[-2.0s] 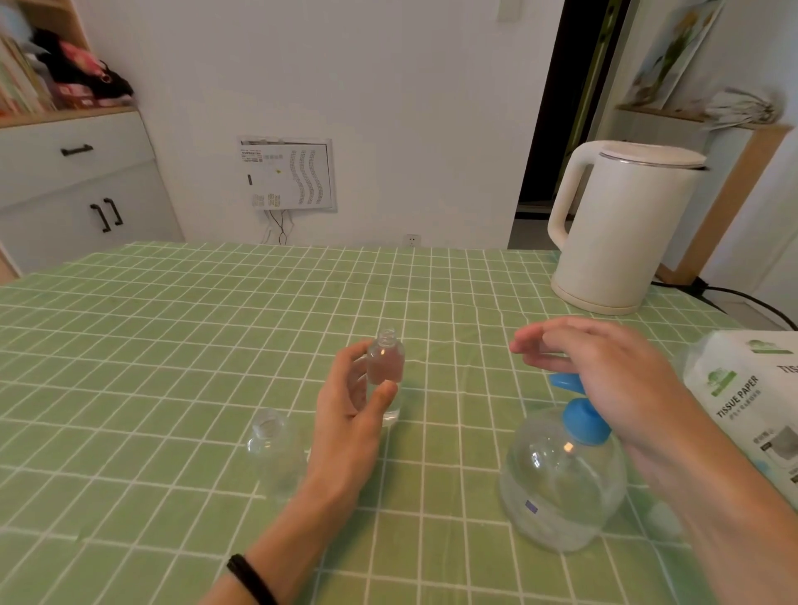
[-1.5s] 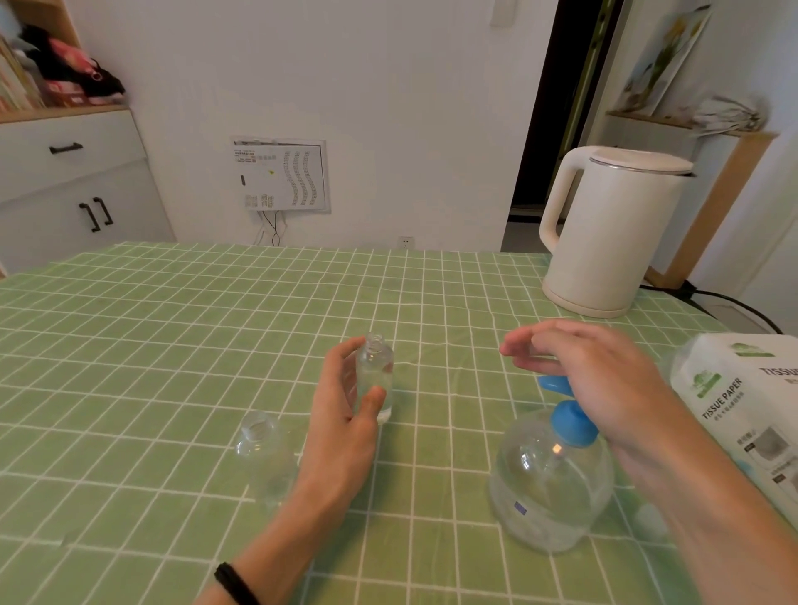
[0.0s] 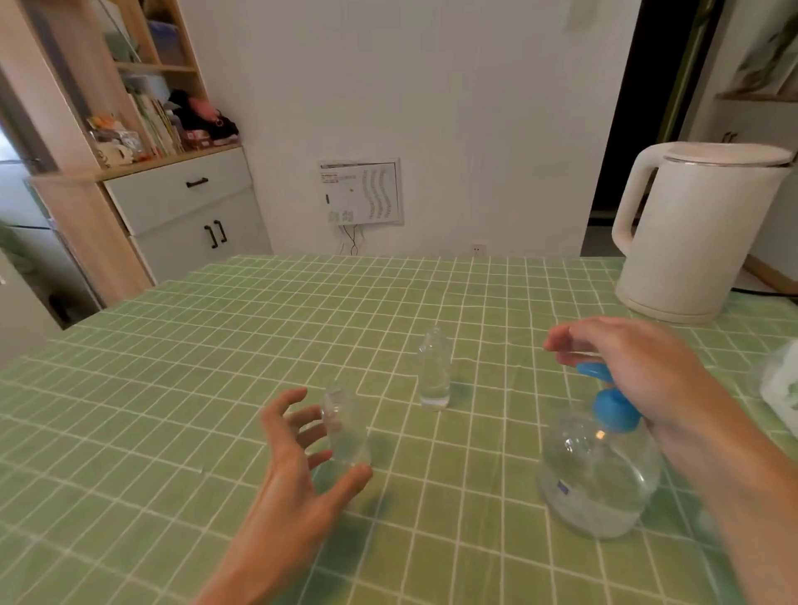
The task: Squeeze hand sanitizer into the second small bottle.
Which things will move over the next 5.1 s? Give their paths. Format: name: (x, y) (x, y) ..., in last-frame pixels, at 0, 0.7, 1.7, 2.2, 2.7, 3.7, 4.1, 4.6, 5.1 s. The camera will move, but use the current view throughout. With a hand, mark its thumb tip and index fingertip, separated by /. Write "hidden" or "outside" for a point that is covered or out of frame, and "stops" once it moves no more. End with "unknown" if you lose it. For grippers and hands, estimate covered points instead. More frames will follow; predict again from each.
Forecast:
small clear plastic bottle: (345, 433) (434, 393) (503, 390) (516, 399) stops
left hand: (377, 470)/(316, 387) (466, 417)/(461, 352) (517, 415)/(530, 346) (543, 428)/(538, 359) (549, 440)/(545, 361) (550, 435)/(548, 357) (548, 438)/(548, 366) (552, 441)/(547, 364) (543, 432)/(543, 361)
right hand: (566, 332)/(544, 344) (603, 276)/(561, 315) (580, 313)/(549, 330) (575, 321)/(543, 332) (572, 324)/(539, 328) (630, 344)/(589, 422) (620, 366)/(582, 424) (621, 359)/(593, 426) (626, 349)/(592, 426)

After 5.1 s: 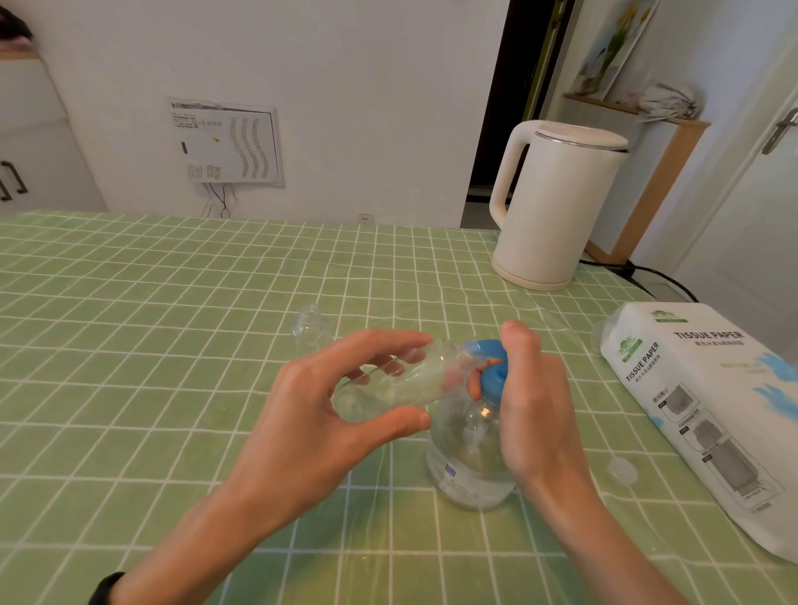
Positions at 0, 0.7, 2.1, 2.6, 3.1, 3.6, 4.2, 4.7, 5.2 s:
right hand: (511, 323)/(478, 403) (506, 336)/(473, 404) (506, 340)/(473, 405) (504, 339)/(475, 410) (506, 328)/(475, 407) (507, 321)/(475, 405) (509, 325)/(474, 406) (506, 342)/(471, 405) (506, 332)/(474, 403)

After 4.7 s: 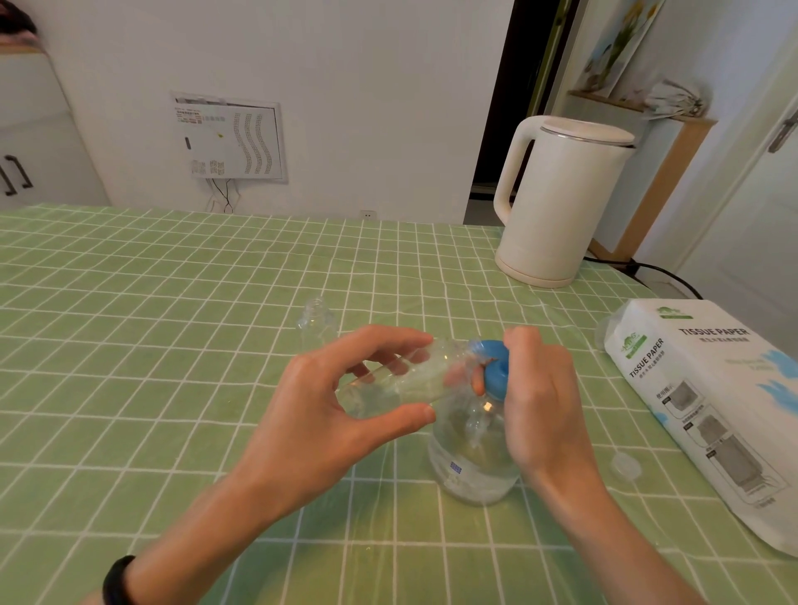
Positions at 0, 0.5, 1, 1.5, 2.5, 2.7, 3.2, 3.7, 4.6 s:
right hand: (511, 335)/(477, 397) (512, 325)/(480, 396) (519, 311)/(481, 399) (511, 328)/(480, 396) (512, 320)/(480, 398) (512, 332)/(470, 395) (508, 324)/(482, 398) (517, 308)/(479, 400) (503, 324)/(483, 398)

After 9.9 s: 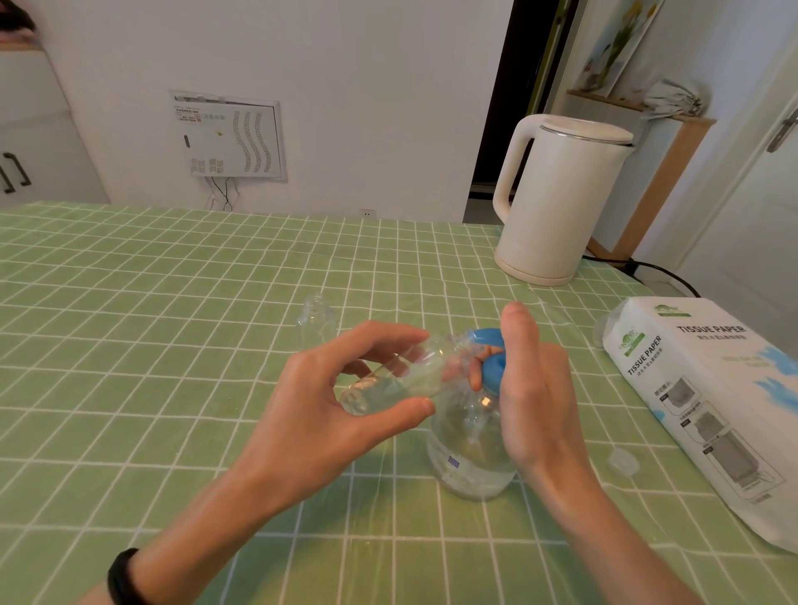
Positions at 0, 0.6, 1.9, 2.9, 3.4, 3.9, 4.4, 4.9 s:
right hand: (514, 306)/(477, 394) (510, 310)/(477, 391) (500, 333)/(482, 391) (516, 307)/(475, 391) (503, 332)/(474, 389) (525, 255)/(453, 363) (483, 294)/(453, 318) (473, 301)/(458, 331)

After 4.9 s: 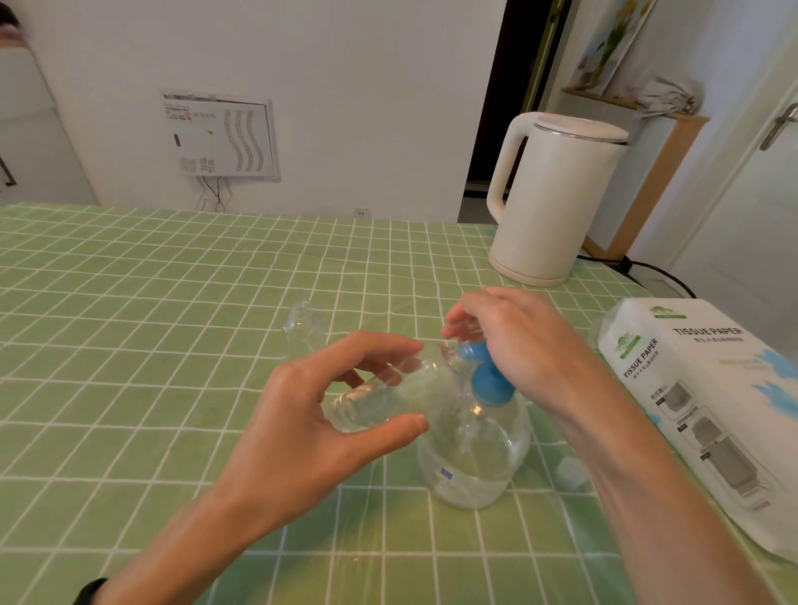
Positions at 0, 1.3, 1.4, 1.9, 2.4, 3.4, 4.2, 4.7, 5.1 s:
right hand: (465, 306)/(449, 336) (462, 326)/(423, 348) (461, 312)/(428, 334) (462, 326)/(423, 346) (459, 312)/(424, 335) (451, 325)/(416, 350) (460, 314)/(426, 333) (450, 327)/(412, 355) (457, 311)/(421, 332)

